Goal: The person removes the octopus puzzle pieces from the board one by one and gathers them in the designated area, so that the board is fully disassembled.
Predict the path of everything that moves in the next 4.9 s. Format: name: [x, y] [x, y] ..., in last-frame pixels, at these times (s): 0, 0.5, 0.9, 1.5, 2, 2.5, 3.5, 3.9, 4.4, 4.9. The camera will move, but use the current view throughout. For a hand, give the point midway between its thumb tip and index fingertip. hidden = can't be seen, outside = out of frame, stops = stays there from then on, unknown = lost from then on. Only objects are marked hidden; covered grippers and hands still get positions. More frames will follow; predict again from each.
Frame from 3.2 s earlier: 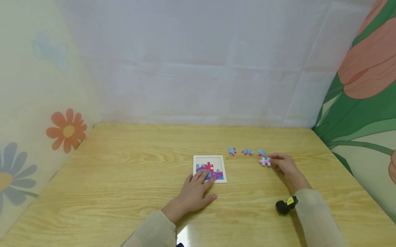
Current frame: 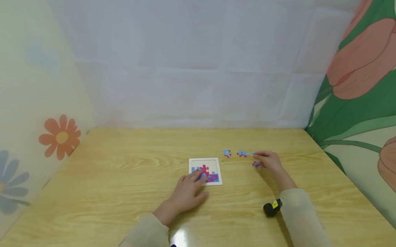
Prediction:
right hand: [240, 154] [221, 156] [209, 159] [198, 164] [196, 168] stops

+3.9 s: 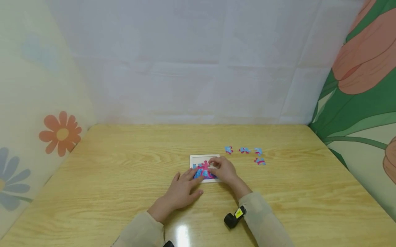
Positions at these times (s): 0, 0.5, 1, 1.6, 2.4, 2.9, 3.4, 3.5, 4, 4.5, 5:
mostly pink puzzle piece: [205, 166] [206, 166] [208, 165] [208, 165] [209, 164] [210, 162] [214, 161] [215, 161] [224, 160] [234, 158] [242, 158]
right hand: [196, 166] [196, 166] [197, 165] [197, 165] [199, 163] [201, 162] [204, 159] [205, 159] [214, 157] [224, 157] [231, 156]

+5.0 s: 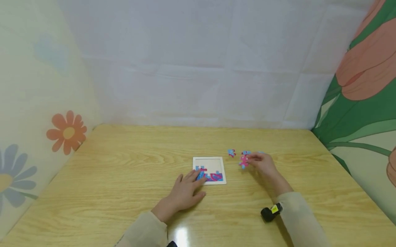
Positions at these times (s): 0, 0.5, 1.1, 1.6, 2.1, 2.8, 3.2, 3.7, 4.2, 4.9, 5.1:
right hand: [233, 158] [239, 158] [242, 158] [241, 159] [240, 159] [241, 160] [240, 160] [240, 160] [240, 159] [240, 156] [235, 155]

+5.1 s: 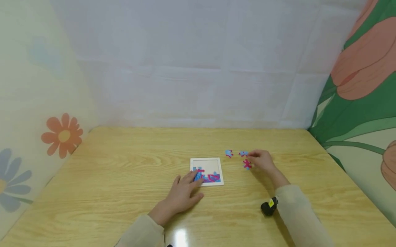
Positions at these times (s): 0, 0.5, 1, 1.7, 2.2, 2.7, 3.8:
right hand: [232, 155] [213, 155] [196, 162] [188, 167] stops

